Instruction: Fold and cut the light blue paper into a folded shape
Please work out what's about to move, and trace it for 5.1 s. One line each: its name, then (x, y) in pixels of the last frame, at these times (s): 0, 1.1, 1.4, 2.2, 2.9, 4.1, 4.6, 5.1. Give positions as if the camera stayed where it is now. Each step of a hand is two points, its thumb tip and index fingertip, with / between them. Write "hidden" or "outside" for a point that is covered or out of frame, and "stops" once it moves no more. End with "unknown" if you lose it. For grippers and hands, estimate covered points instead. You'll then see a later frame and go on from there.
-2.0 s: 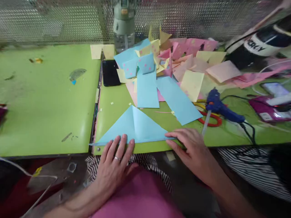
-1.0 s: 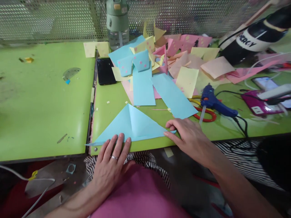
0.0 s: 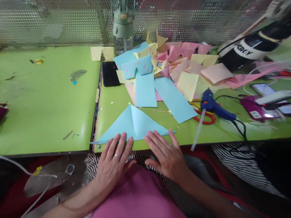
light blue folded paper triangle: (133, 126) (131, 124) (132, 123) (132, 133) (130, 129) stops
left hand: (134, 157)/(132, 138) (126, 162)/(115, 140) (142, 159)/(137, 136) (119, 156)/(126, 149) (118, 146)/(118, 145) (126, 151)/(129, 148) (123, 141)/(119, 145) (100, 144)/(96, 143)
right hand: (144, 159)/(144, 137) (140, 151)/(142, 134) (141, 151)/(143, 134) (154, 148)/(148, 146) (154, 137)/(154, 139) (138, 146)/(136, 144) (138, 138)/(142, 142) (137, 136)/(143, 140)

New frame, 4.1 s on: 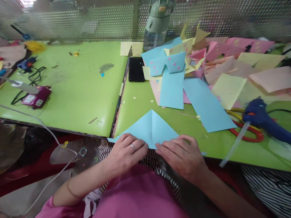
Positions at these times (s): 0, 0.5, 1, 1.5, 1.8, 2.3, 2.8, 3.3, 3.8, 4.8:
light blue folded paper triangle: (151, 130) (151, 128) (151, 129) (151, 128) (151, 130) (151, 131) (152, 131) (151, 130) (159, 120) (156, 121)
left hand: (144, 149)/(148, 147) (143, 139)/(137, 142) (119, 136)/(116, 134) (149, 158)/(154, 143) (148, 159)/(153, 144) (148, 160)/(152, 146) (148, 160)/(153, 147) (150, 162)/(153, 147) (158, 153)/(159, 133) (134, 143)/(135, 127)
right hand: (157, 147)/(156, 145) (158, 139)/(162, 144) (158, 137)/(163, 142) (159, 138)/(164, 144) (172, 140)/(176, 146) (181, 143)/(192, 147) (162, 162)/(160, 148) (177, 165)/(198, 143) (151, 154)/(161, 132) (140, 147)/(143, 130)

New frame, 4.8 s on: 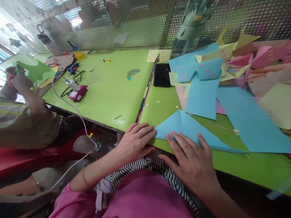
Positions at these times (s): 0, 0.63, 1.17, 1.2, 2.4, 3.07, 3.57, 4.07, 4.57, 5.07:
light blue folded paper triangle: (181, 128) (181, 128) (182, 128) (182, 128) (184, 129) (185, 129) (182, 129) (180, 127) (183, 130) (183, 135)
left hand: (154, 146)/(157, 131) (139, 126)/(154, 131) (145, 134)/(148, 130) (145, 134)/(148, 131) (154, 160)/(149, 133) (163, 164)/(153, 133) (168, 167)/(158, 134) (171, 172)/(158, 134) (158, 171)/(145, 133) (170, 175)/(162, 137)
right hand: (161, 151)/(166, 135) (152, 148)/(156, 133) (152, 145)/(155, 130) (152, 145)/(155, 130) (149, 146)/(154, 129) (153, 145)/(153, 128) (158, 146)/(160, 127) (160, 153)/(160, 134) (158, 151)/(161, 134) (175, 161)/(193, 142)

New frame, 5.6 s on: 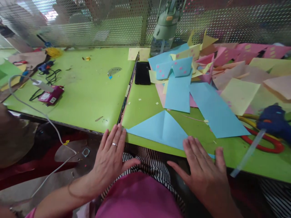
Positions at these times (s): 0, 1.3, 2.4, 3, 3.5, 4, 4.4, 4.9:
light blue folded paper triangle: (163, 130) (165, 140) (189, 97) (169, 111) (167, 112) (169, 111) (170, 109) (195, 121)
dark blue hot glue gun: (276, 123) (276, 123) (276, 123) (276, 123) outside outside outside outside
left hand: (145, 166)/(132, 130) (133, 145)/(144, 139) (176, 100)/(173, 106) (164, 104)/(158, 106) (164, 103)/(157, 106) (163, 101)/(157, 105) (160, 100)/(155, 104) (185, 119)/(180, 115)
right hand: (169, 159)/(188, 139) (197, 165)/(189, 155) (238, 113)/(235, 90) outside/(282, 144) outside/(290, 141) outside outside/(283, 122) (202, 125)/(196, 125)

